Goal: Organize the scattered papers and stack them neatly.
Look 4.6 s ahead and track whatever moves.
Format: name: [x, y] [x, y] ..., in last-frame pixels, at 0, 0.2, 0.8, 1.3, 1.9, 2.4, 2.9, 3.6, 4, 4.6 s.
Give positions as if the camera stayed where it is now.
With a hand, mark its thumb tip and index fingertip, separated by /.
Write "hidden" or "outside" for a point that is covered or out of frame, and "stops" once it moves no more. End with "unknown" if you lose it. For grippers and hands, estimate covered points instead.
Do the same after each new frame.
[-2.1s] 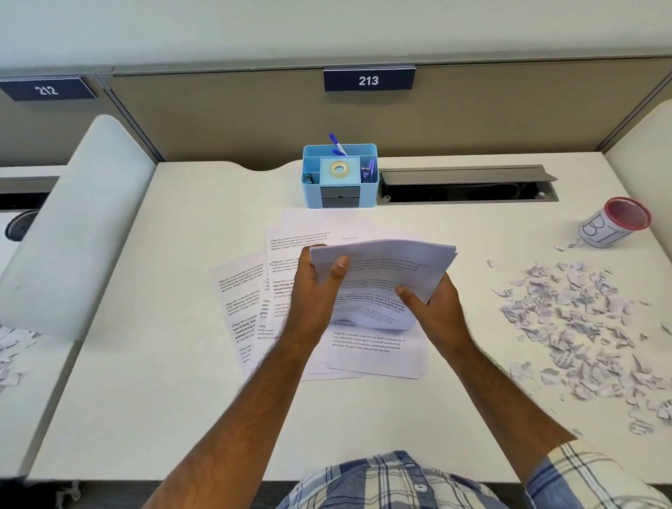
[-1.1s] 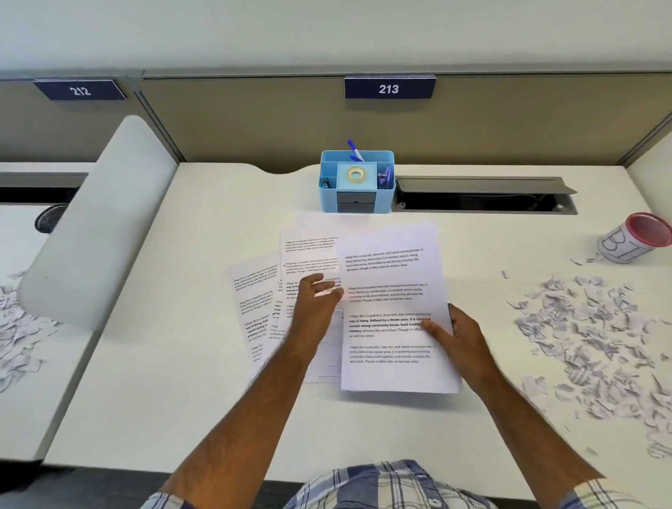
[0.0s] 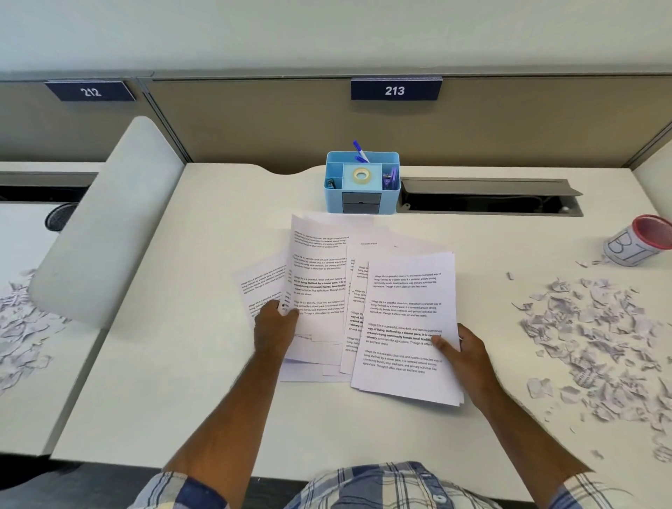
stack of printed papers: [408, 326] [408, 327] [401, 320] [406, 311] [398, 307] [426, 291] [432, 269] [430, 272] [435, 290] [432, 292]
bunch of printed sheets: [321, 288] [317, 278] [266, 232] [325, 256] [400, 296] [442, 292] [454, 269] [450, 270] hidden hidden
left hand: [295, 309]/[286, 306] [287, 293]/[280, 293] [227, 260]/[221, 267] [272, 284]/[272, 279] [330, 315]/[334, 302] [382, 326]/[378, 306] [389, 311]/[388, 290] [390, 293]/[390, 268] [403, 290]/[396, 271] [404, 290]/[394, 269]
right hand: [434, 337]/[435, 327] [434, 338]/[435, 327] [427, 333]/[429, 321] [406, 319]/[409, 305] [468, 301]/[449, 291] [464, 312]/[470, 287] [468, 302]/[472, 283] [467, 286]/[473, 266] [466, 289]/[476, 265] [454, 296]/[465, 273]

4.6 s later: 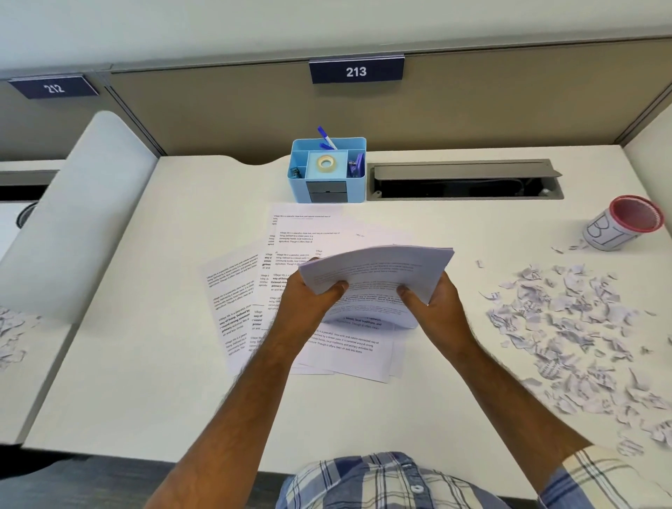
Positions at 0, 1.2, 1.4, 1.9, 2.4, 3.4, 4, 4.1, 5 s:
stack of printed papers: [375, 284] [373, 279] [376, 284] [416, 301] [417, 308] [423, 306] [445, 304] [413, 303] [422, 265]
few printed sheets: [349, 344] [349, 344] [349, 344] [349, 344] [346, 306] [323, 286] [385, 326] [391, 321] [430, 266]
left hand: [344, 283]/[335, 262] [351, 281]/[345, 266] [353, 280]/[344, 266] [330, 324]/[291, 302] [335, 330]/[302, 310] [285, 300]/[276, 290] [335, 323]/[325, 304] [344, 329]/[335, 305] [369, 298]/[364, 287]
right hand: [400, 288]/[411, 264] [400, 300]/[407, 278] [405, 307]/[408, 293] [438, 317]/[441, 307] [438, 322]/[440, 311] [443, 321]/[446, 308] [437, 314]/[435, 299] [447, 306]/[437, 296] [457, 286]/[461, 271]

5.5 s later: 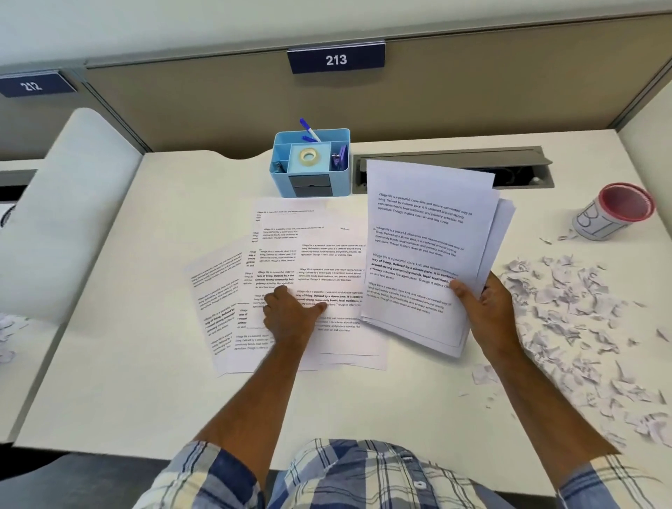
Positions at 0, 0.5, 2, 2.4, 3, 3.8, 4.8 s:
stack of printed papers: [423, 257] [429, 259] [359, 309] [357, 288] [359, 301] [361, 309] [352, 310]
printed paper sheet: [332, 294] [339, 293] [318, 427] hidden hidden hidden hidden
left hand: [326, 306]/[286, 295] [325, 305]/[305, 292] [327, 339]/[325, 314] [326, 317]/[320, 292] [327, 303]/[308, 269] [328, 303]/[313, 279] [321, 315]/[319, 302]
right hand: [454, 281]/[462, 263] [459, 284]/[465, 268] [401, 315]/[403, 295] [394, 306]/[406, 278] [392, 302]/[409, 272] [393, 303]/[409, 277] [380, 312]/[392, 293]

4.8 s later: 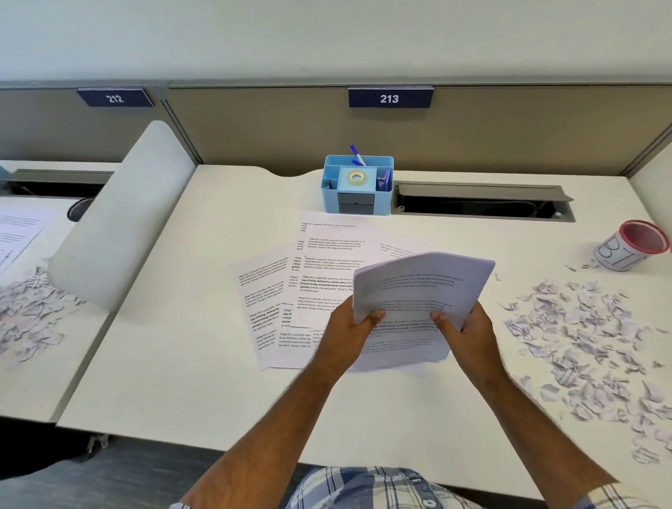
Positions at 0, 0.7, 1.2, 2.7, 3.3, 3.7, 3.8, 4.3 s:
stack of printed papers: [410, 309] [354, 295] [393, 309] [410, 314] [398, 307] [360, 312] [350, 316] [380, 292]
bunch of printed sheets: [323, 278] [323, 278] [327, 280] [313, 278] [262, 265] [268, 240] [284, 231] [327, 290]
left hand: [382, 310]/[380, 299] [312, 285]/[308, 278] [303, 298]/[279, 287] [271, 278]/[264, 274] [235, 247]/[231, 246] [231, 194]/[224, 184] [236, 187]/[228, 176] [271, 272]/[272, 255]
right hand: [434, 312]/[444, 296] [379, 316]/[382, 303] [412, 328]/[419, 315] [431, 330]/[434, 319] [419, 323]/[421, 311] [380, 321]/[379, 312] [372, 322]/[371, 313] [364, 294]/[366, 285]

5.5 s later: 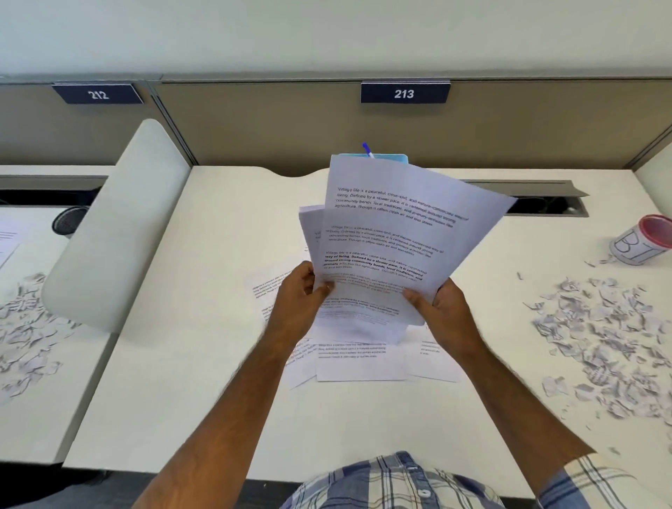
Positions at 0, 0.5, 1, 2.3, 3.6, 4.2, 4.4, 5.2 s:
stack of printed papers: [376, 268] [372, 268] [373, 264] [372, 283] [388, 303] [404, 320] stops
pair of printed sheets: [275, 294] [275, 294] [275, 294] [275, 294] [275, 294] [316, 297] [316, 297] [296, 274]
left hand: [331, 285]/[330, 270] [326, 282]/[330, 269] [330, 278]/[330, 262] [342, 286]/[333, 265] [340, 292]/[334, 278] [302, 323]/[263, 319] [306, 323]/[273, 316] [264, 289]/[257, 280]
right hand: [406, 291]/[410, 271] [402, 291]/[404, 269] [399, 288]/[405, 267] [398, 290]/[418, 260] [421, 326]/[422, 304] [431, 341]/[434, 324] stops

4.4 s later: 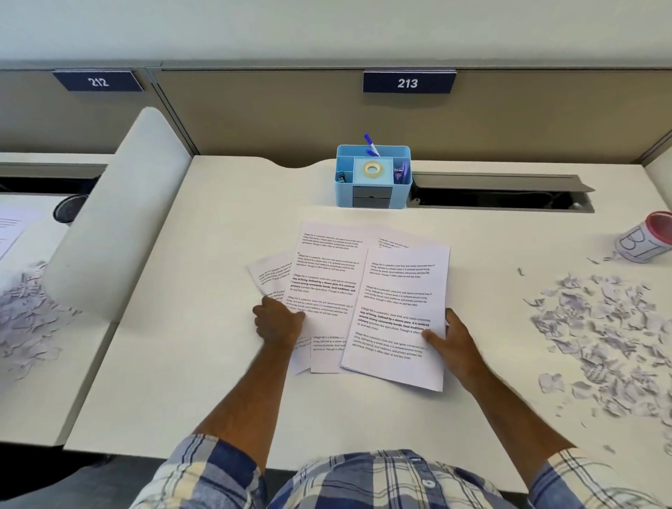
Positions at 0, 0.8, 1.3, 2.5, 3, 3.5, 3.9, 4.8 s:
stack of printed papers: [400, 315] [401, 313] [392, 299] [378, 290] [378, 281] [386, 276] [388, 281] [396, 284]
pair of printed sheets: [310, 289] [288, 265] [294, 257] [390, 290] [394, 281] [399, 272] hidden hidden
left hand: [304, 315]/[271, 307] [261, 280]/[254, 271] [273, 270]/[263, 252] [334, 300]/[333, 282] [341, 293]/[342, 276] [350, 293]/[348, 268] [351, 294]/[348, 268] [363, 284]/[353, 258]
right hand: [426, 335]/[429, 318] [428, 331]/[431, 315] [417, 316]/[421, 301] [402, 305]/[414, 280] [403, 300]/[411, 282] [409, 295]/[425, 271] [411, 296]/[427, 271] [422, 286]/[436, 269]

